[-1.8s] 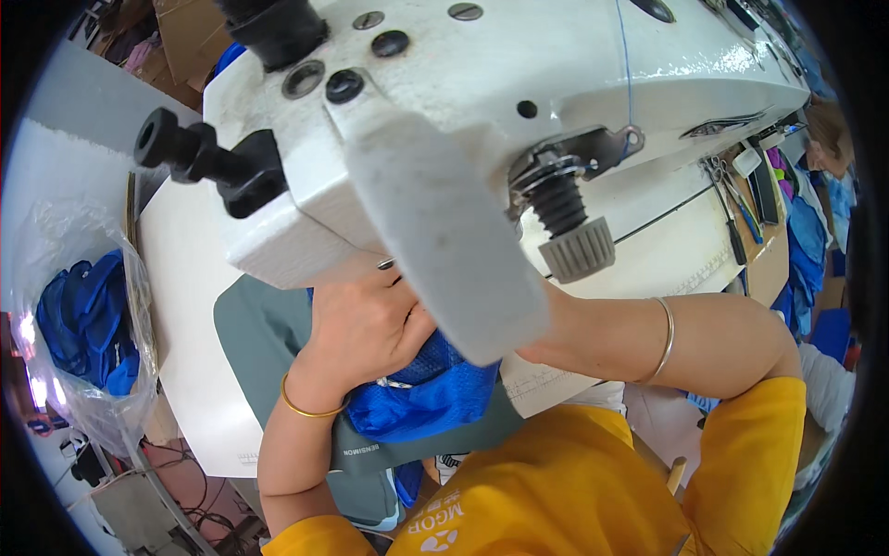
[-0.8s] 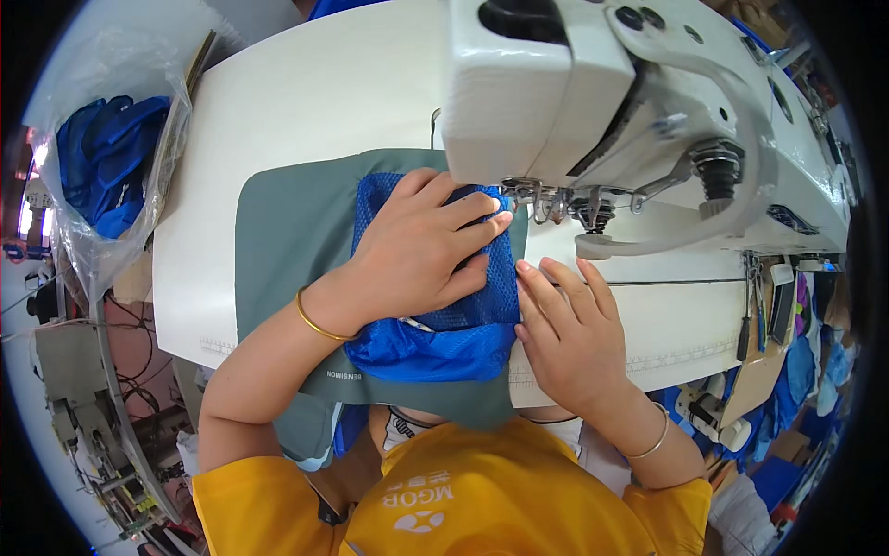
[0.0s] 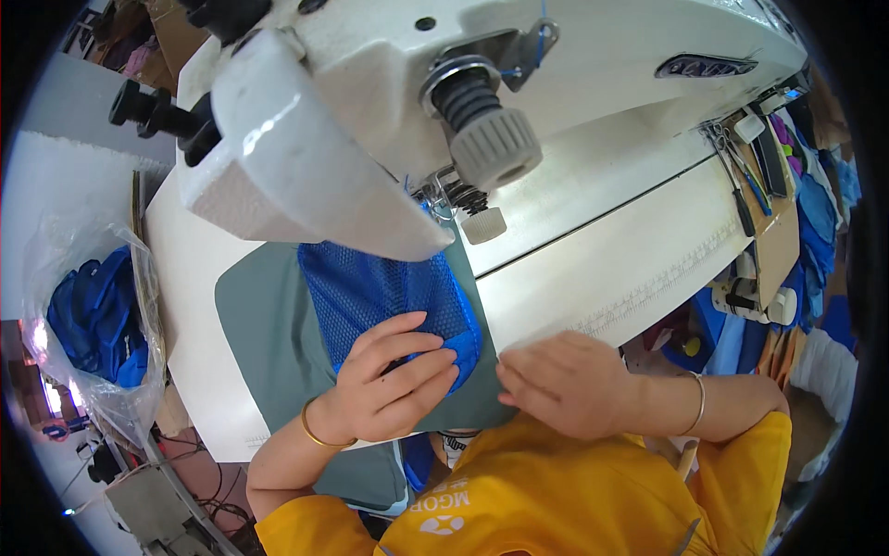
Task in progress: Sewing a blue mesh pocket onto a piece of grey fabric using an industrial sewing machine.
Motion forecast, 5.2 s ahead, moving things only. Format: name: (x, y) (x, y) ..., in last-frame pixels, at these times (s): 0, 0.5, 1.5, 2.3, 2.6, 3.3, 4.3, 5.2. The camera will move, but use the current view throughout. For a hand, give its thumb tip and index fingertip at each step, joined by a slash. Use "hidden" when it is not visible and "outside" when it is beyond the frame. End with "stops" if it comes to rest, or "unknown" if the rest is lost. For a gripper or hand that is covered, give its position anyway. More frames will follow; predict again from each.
blue mesh pocket: (392, 306) (389, 310) (380, 296) (416, 310) (396, 311) (417, 302) (407, 318) (391, 311)
grey fabric panel: (306, 341) (302, 336) (290, 329) (294, 339) (297, 335) (329, 321) (296, 319) (295, 327)
left hand: (438, 383)/(450, 372) (437, 398)/(448, 378) (468, 385)/(455, 289) (462, 391)/(439, 273) (461, 386)/(443, 275) (449, 402)/(426, 275) (428, 266)/(422, 233) (447, 278)/(425, 238)
right hand: (510, 397)/(513, 373) (443, 328)/(455, 354) (450, 331)/(462, 363) (454, 351)/(465, 356) (489, 423)/(483, 374) (454, 323)/(468, 339) (440, 346)/(465, 357) (487, 407)/(487, 342)

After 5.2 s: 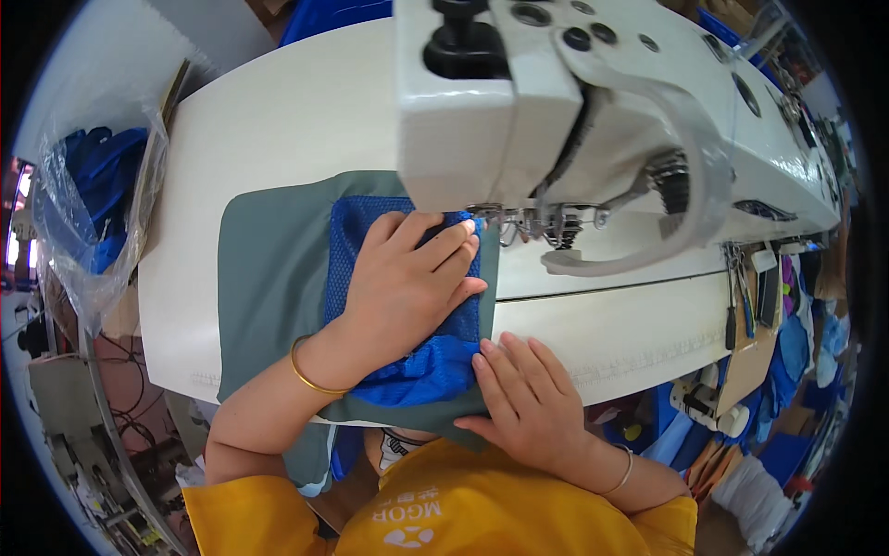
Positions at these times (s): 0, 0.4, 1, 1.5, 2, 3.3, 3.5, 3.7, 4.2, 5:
blue mesh pocket: (406, 299) (407, 297) (421, 290) (421, 286) (415, 288) (405, 274) (407, 273) (409, 266) (398, 237) (384, 238)
grey fabric panel: (303, 278) (301, 275) (311, 295) (308, 298) (303, 301) (309, 290) (308, 290) (309, 281) (307, 257) (300, 256)
left hand: (469, 288)/(467, 243) (473, 284)/(469, 242) (442, 384)/(468, 361) (422, 386)/(443, 370) (447, 387)/(465, 343) (452, 373)/(468, 341) (457, 373)/(470, 342) (461, 366)/(474, 332) (460, 327)/(475, 292) (445, 309)/(471, 283)
right hand: (460, 420)/(483, 359) (471, 413)/(493, 364) (468, 435)/(488, 392) (465, 364)/(474, 369) (466, 358)/(469, 396) (499, 430)/(492, 412) (505, 430)/(495, 409) (509, 418)/(501, 403) (509, 384)/(502, 373) (506, 372)/(504, 335)

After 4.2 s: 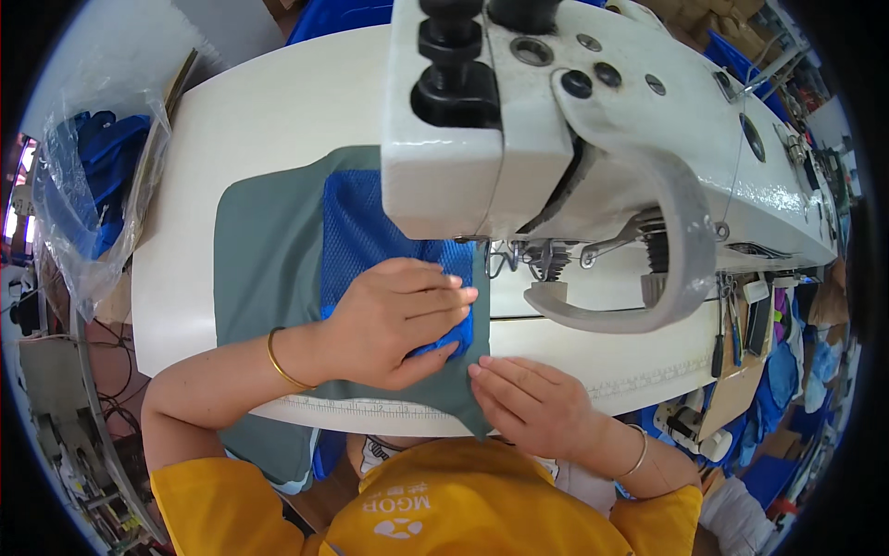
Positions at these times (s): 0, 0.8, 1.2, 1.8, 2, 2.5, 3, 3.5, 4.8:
blue mesh pocket: (389, 250) (375, 251) (373, 251) (375, 225) (378, 212) (373, 186) (348, 187) (335, 241) (328, 249)
grey fabric panel: (299, 264) (291, 264) (292, 258) (297, 251) (294, 240) (295, 223) (289, 226) (280, 254) (271, 256)
left hand: (446, 343)/(462, 310) (432, 324)/(459, 300) (434, 320)/(452, 301) (440, 317)/(453, 301) (443, 307)/(454, 295) (439, 276)/(450, 262) (426, 277)/(441, 263) (426, 278)/(441, 262) (428, 270)/(435, 262)
right hand: (491, 400)/(485, 390) (488, 390)/(488, 353) (467, 301)/(475, 331) (488, 314)/(476, 300) (491, 310)/(478, 283) (487, 290)/(480, 265) (487, 288)/(475, 259) (486, 311)/(497, 309) (477, 286)/(464, 293)

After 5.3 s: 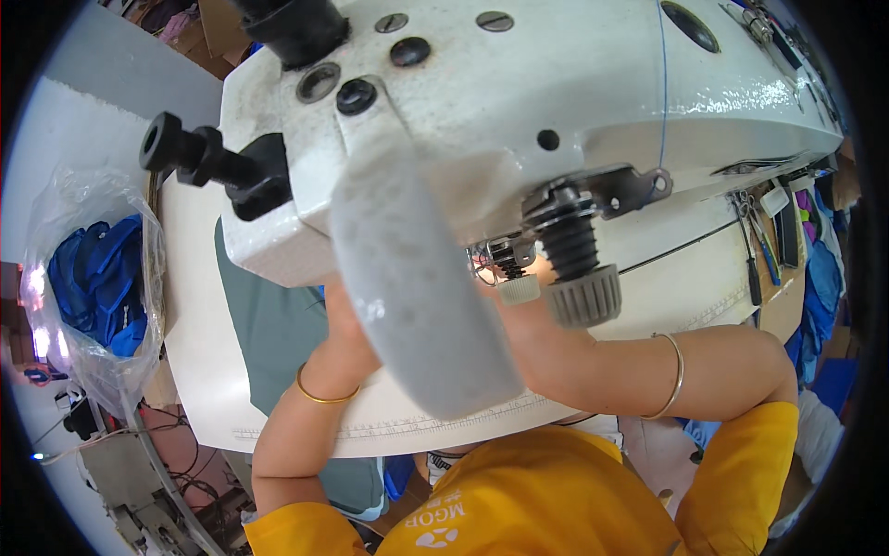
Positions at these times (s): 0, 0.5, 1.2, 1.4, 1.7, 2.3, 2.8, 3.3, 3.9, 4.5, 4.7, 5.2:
blue mesh pocket: (321, 292) (376, 291) (417, 268) (411, 264) (418, 257) (328, 285) (327, 284) (326, 283) (321, 294) (424, 276) (359, 292) (361, 280)
grey fabric panel: (275, 322) (317, 326) (272, 380) (270, 383) (274, 380) (290, 308) (286, 313) (283, 360) (280, 331) (268, 338) (299, 326) (305, 372)
left hand: (421, 284)/(415, 280) (290, 244)/(304, 223) (411, 294)/(420, 283) (421, 287)/(433, 270) (426, 278)/(433, 269) (420, 291)/(433, 273) (417, 283)/(425, 272) (415, 280)/(427, 264) (420, 302)/(439, 286) (433, 314)/(443, 290) (440, 325)/(441, 307) (426, 314)/(438, 294)
right hand: (471, 278)/(457, 287) (478, 306)/(487, 314) (489, 330)/(483, 297) (494, 328)/(487, 301) (476, 280)/(468, 308) (447, 276)/(445, 303) (472, 271)/(461, 298) (442, 265)/(449, 304) (449, 282)/(460, 297) (495, 310)/(486, 294) (494, 312)/(485, 293) (493, 323)/(493, 315)

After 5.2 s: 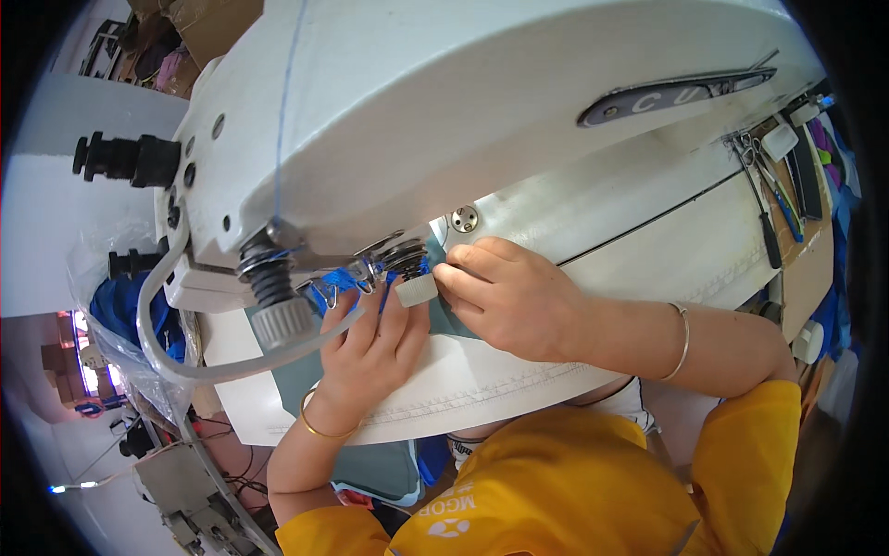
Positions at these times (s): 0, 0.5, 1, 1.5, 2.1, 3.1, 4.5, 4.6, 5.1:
blue mesh pocket: (340, 285) (346, 284) (344, 290) (327, 306) (415, 259) (313, 221) (324, 284) (318, 293) (304, 216)
grey fabric panel: (299, 368) (297, 336) (287, 353) (290, 347) (291, 338) (278, 274) (291, 311) (284, 322) (283, 282)
left hand: (406, 309)/(412, 290) (390, 305)/(402, 289) (410, 299)/(417, 277) (422, 292)/(433, 276) (429, 305)/(437, 285) (423, 284)/(423, 269) (416, 271)/(426, 258) (409, 280)/(423, 258) (422, 283)/(416, 260)
right hand: (472, 311)/(472, 303) (470, 311)/(470, 302) (468, 327)/(459, 311) (475, 328)/(463, 309) (475, 333)/(459, 305) (470, 314)/(455, 284) (470, 301)/(456, 285) (465, 304)/(446, 285) (474, 299)/(452, 277)

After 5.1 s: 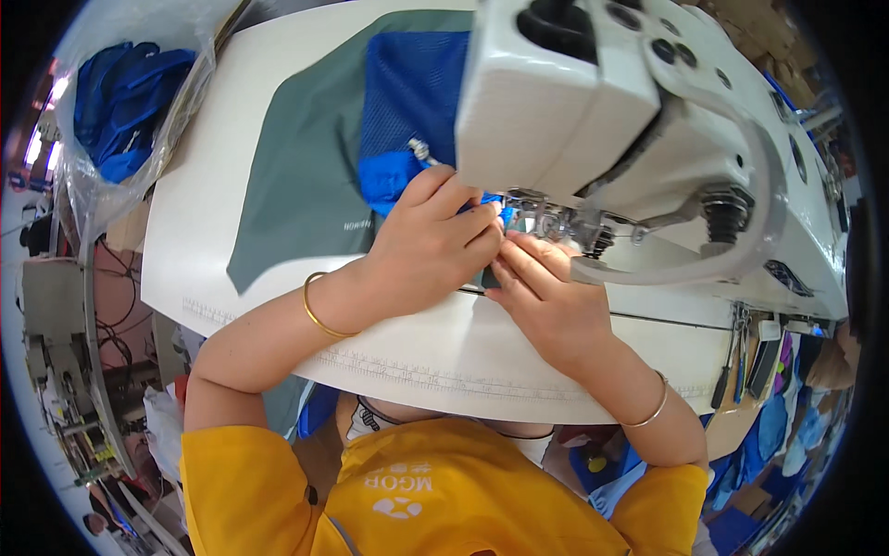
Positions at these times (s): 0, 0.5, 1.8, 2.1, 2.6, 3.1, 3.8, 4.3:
blue mesh pocket: (414, 111) (433, 104) (437, 112) (434, 111) (436, 108) (405, 249) (422, 291) (399, 292)
grey fabric panel: (331, 156) (337, 145) (336, 145) (335, 142) (338, 123) (409, 340) (417, 374) (396, 368)
left hand: (477, 251)/(490, 229) (480, 240)/(482, 224) (477, 227)/(488, 216) (473, 226)/(484, 216) (442, 224)/(468, 194) (423, 416)/(432, 341) (451, 224)/(441, 210) (434, 218)/(422, 206)
right hand: (501, 293)/(499, 263) (508, 289)/(503, 252) (506, 283)/(504, 249) (504, 283)/(502, 248) (501, 293)/(504, 263) (536, 304)/(539, 276) (524, 244)/(503, 251) (499, 250)/(492, 262)

